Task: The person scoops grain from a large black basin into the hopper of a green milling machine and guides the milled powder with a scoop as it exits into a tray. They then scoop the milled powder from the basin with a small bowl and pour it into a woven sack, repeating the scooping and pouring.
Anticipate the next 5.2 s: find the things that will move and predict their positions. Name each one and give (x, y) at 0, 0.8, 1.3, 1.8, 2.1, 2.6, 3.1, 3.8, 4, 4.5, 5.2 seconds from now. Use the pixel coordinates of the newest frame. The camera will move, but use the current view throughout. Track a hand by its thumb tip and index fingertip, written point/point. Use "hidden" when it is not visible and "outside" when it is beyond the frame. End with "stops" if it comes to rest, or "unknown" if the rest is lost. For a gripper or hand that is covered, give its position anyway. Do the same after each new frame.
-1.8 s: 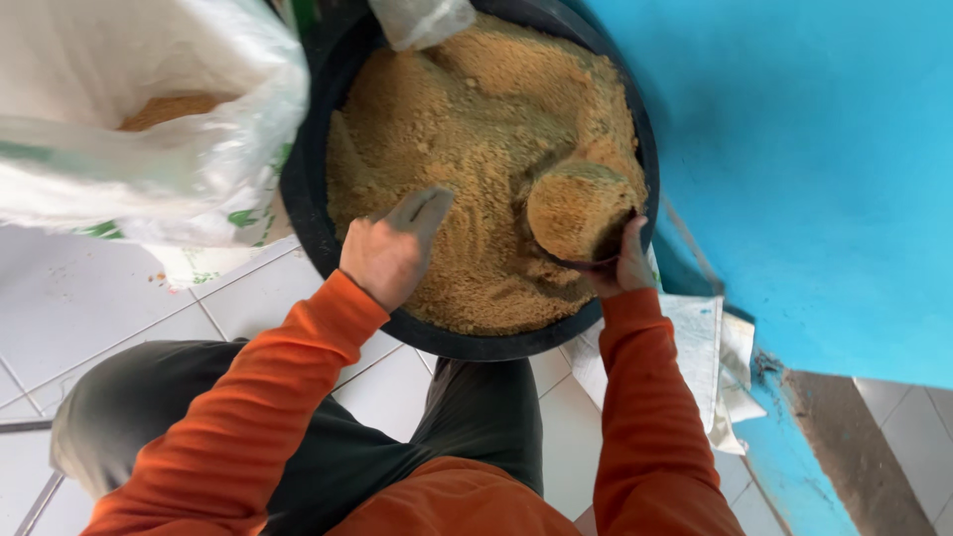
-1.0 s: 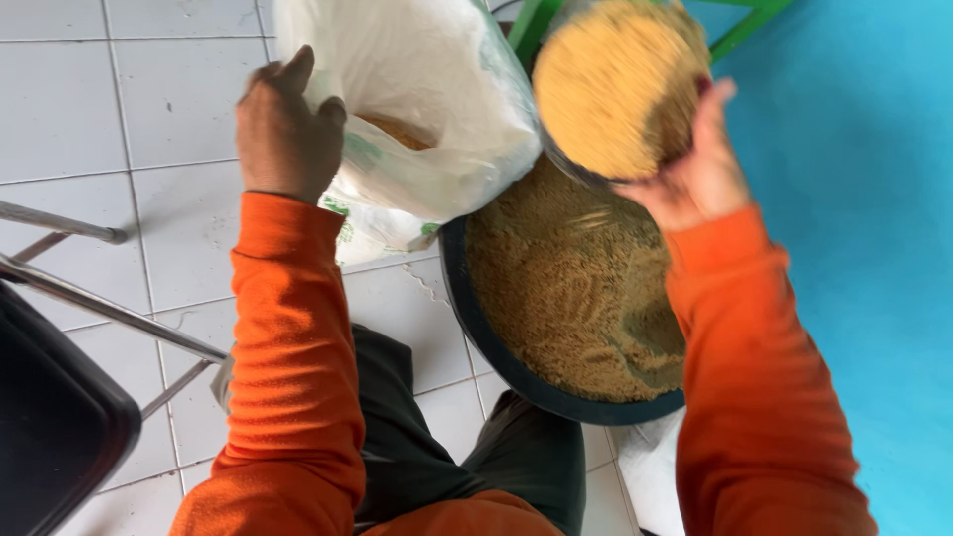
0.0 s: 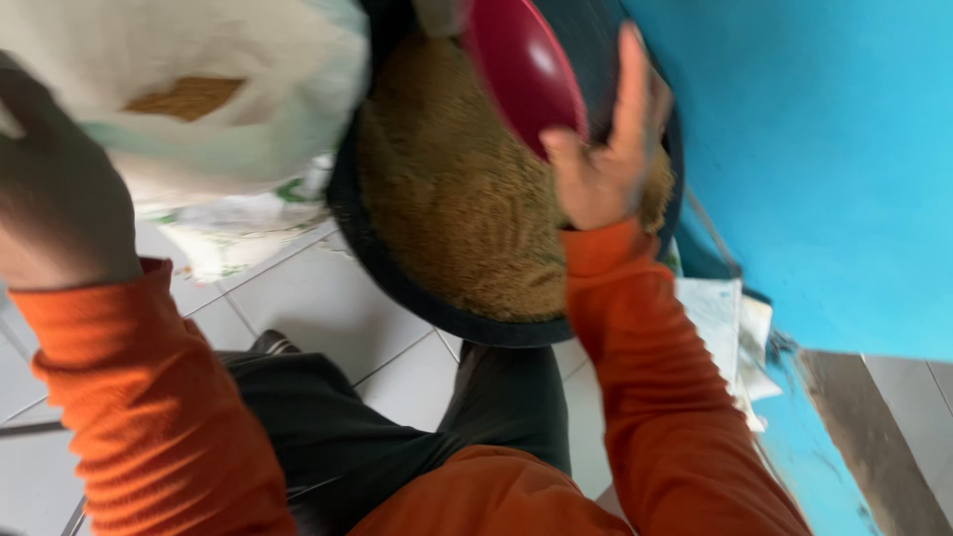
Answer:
black bowl with red interior: (545, 71) (602, 204) (549, 164) (466, 93) (447, 90) (429, 91) (413, 125) (427, 119) (431, 119) (452, 113) (546, 130)
white woven sack with plastic liner: (201, 122) (219, 134) stops
left hand: (84, 131)/(27, 45) (538, 268)/(575, 229) (484, 161)/(503, 113) (397, 145)/(383, 72) (391, 134)/(364, 60) (384, 129)/(345, 54) (380, 165)/(326, 74) (370, 169)/(324, 91) (374, 162)/(320, 90) (388, 160)/(357, 83) (456, 120)/(440, 100)
right hand: (541, 144)/(627, 63) (577, 243)/(619, 194) (616, 265)/(670, 243) (630, 215)/(675, 210) (630, 153)/(642, 132) (600, 102)/(586, 97) (607, 60)/(623, 38) (528, 180)/(553, 154) (477, 167)/(534, 150) (460, 164)/(477, 150) (577, 164)/(596, 117)

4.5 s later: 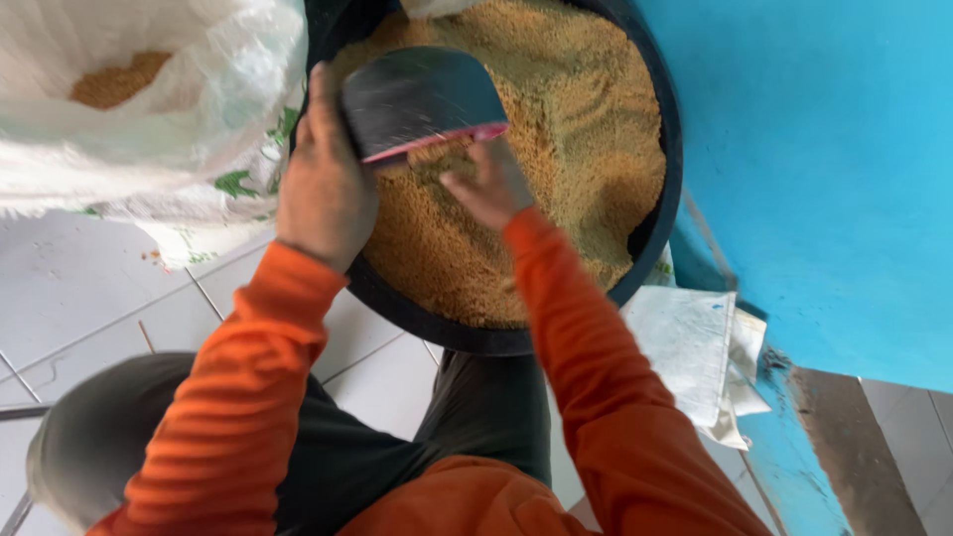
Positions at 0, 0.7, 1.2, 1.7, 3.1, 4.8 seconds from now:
black bowl with red interior: (421, 106) (529, 127) (633, 127) (605, 163) (626, 164) outside
white woven sack with plastic liner: (146, 116) (146, 116) (146, 116) (146, 116) (146, 116) (127, 78)
left hand: (351, 154)/(313, 69) (427, 113)/(416, 89) (465, 114)/(433, 124) (448, 148)/(405, 128) unknown
right hand: (439, 159)/(459, 144) (563, 165)/(582, 116) (627, 160)/(657, 128) (602, 202)/(620, 145) (670, 175)/(640, 163) (479, 43)/outside

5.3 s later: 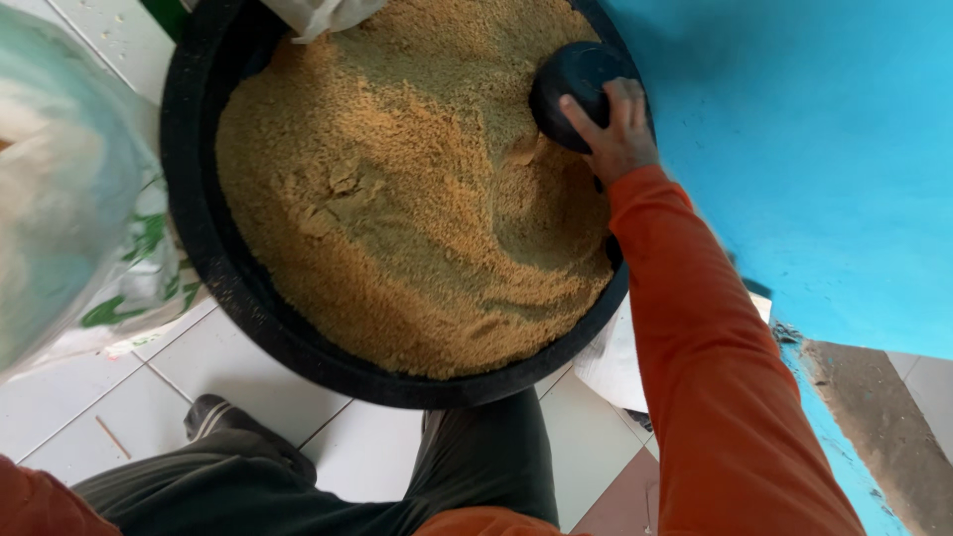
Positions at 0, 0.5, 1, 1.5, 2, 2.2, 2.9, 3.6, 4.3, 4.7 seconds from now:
black bowl with red interior: (581, 94) (558, 134) (590, 181) (572, 184) (575, 190) (589, 180) outside outside (588, 170) (552, 218)
white woven sack with plastic liner: (82, 201) (82, 201) (82, 201) (82, 201) (82, 201) (82, 201) (1, 132) (26, 155) outside outside
right hand: (585, 146)/(569, 102) (563, 163)/(561, 107) (581, 180)/(578, 146) (574, 170)/(558, 151) (624, 190)/(600, 168) (640, 185)/(612, 158) outside outside (562, 196)/(600, 144) (544, 222)/(572, 190)

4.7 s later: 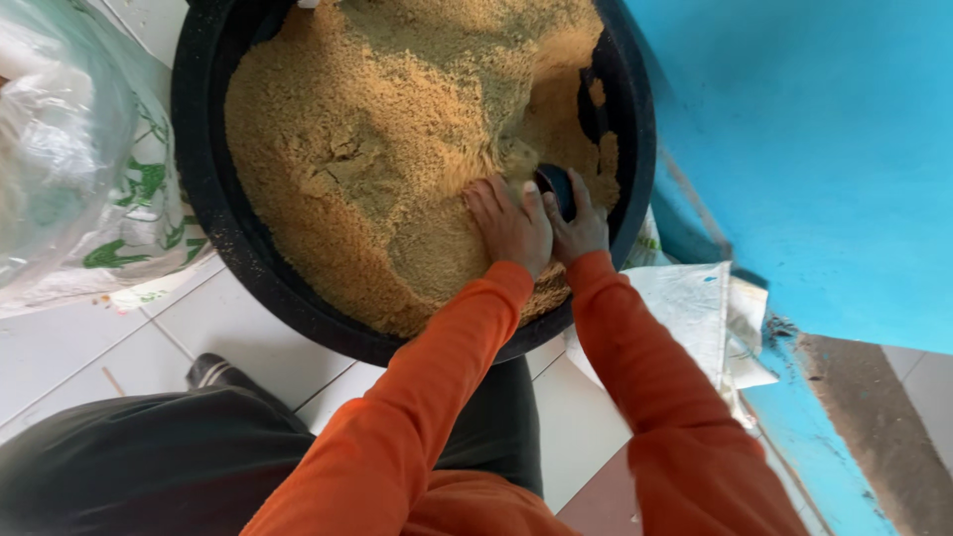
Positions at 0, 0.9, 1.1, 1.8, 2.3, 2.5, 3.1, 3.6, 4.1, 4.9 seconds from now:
black bowl with red interior: (554, 194) (499, 88) outside outside (369, 5) (588, 136) (572, 203) (578, 217) (566, 85) (553, 183)
white woven sack with plastic liner: (86, 161) (86, 161) (86, 161) outside outside outside outside outside outside outside
left hand: (527, 173)/(479, 161) (232, 45)/outside outside outside (313, 230)/(230, 221) (301, 192)/(222, 174) (33, 251)/(82, 232) (228, 195)/(253, 198) (396, 283)/(352, 249) (483, 292)/(460, 246)
right hand: (545, 196)/(574, 166) (604, 58)/(512, 29) outside outside (443, 63)/outside (635, 156)/(678, 116) (611, 215)/(642, 194) (611, 226)/(650, 203) (550, 127)/(578, 62) (556, 188)/(566, 146)

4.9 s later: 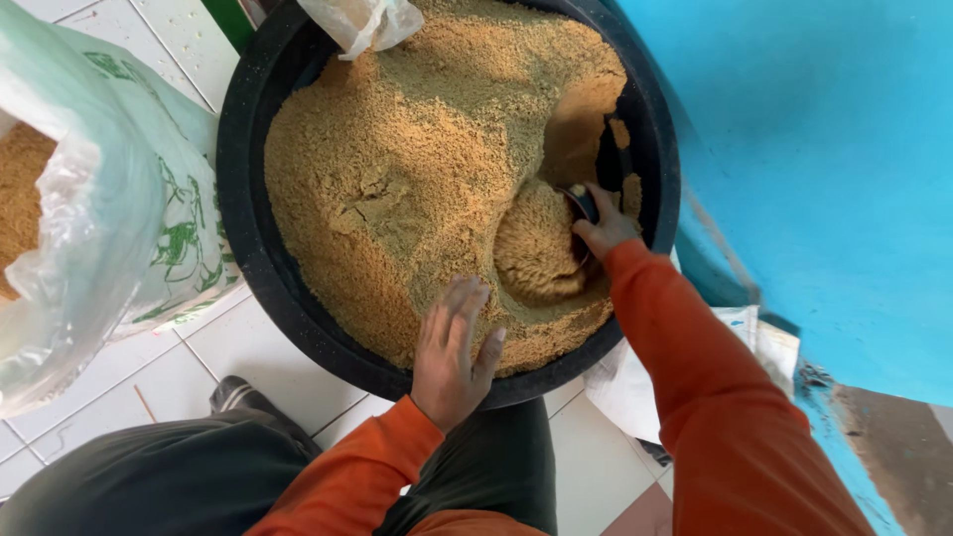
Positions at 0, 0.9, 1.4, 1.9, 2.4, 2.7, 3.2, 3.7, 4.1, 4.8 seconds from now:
black bowl with red interior: (575, 220) (548, 225) (525, 239) (536, 152) outside outside outside (649, 237) (584, 277) (550, 280)
white woven sack with plastic liner: (101, 208) (101, 208) (101, 208) (101, 208) (16, 165) outside outside (89, 215) stops
left hand: (502, 331)/(482, 286) (548, 177)/(509, 131) (583, 211)/(575, 168) (179, 61)/outside outside outside outside (351, 230)/(289, 189) (511, 368)/(511, 293) (556, 283)/(546, 229)
right hand: (578, 226)/(589, 185) (607, 208)/(568, 194) (594, 219)/(557, 201) (644, 133)/(558, 116) outside (9, 159)/outside outside (657, 266)/(731, 222) (542, 300)/(598, 260) (564, 265)/(574, 253)

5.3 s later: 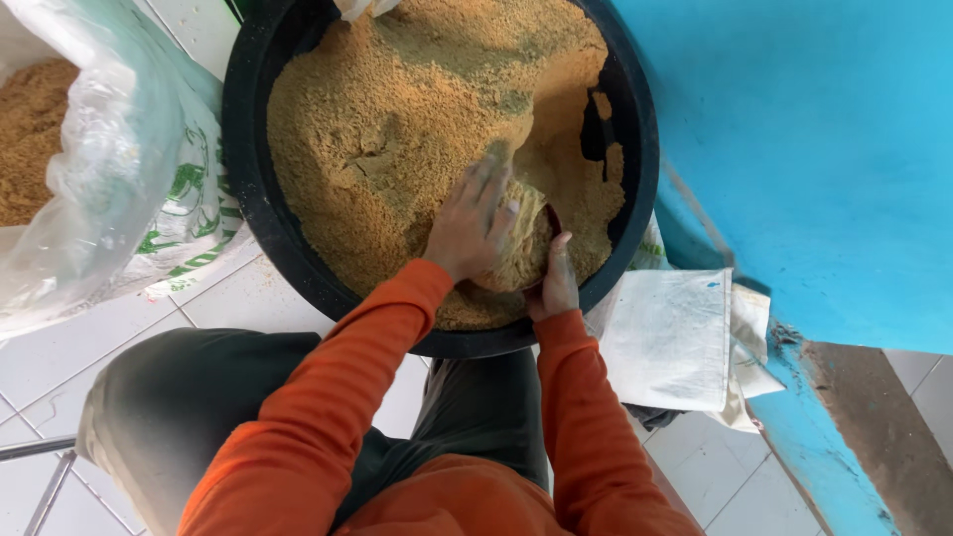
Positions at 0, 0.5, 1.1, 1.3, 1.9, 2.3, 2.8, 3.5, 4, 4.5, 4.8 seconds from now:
black bowl with red interior: (512, 241) (521, 236) (401, 66) outside outside outside outside outside outside (64, 133) (62, 97)
white woven sack with plastic liner: (104, 164) (104, 164) (104, 164) (55, 127) (59, 96) (33, 77) (28, 100) (25, 88) (93, 90) (140, 165) (131, 149)
left hand: (511, 204)/(502, 158) (549, 205)/(540, 147) outside outside outside outside outside outside outside outside outside
right hand: (571, 234)/(543, 214) (576, 231)/(541, 212) (522, 13)/(435, 2) outside (19, 133)/outside outside outside outside (85, 82)/(67, 58) (164, 189)/(162, 185) (159, 152)/(122, 91)

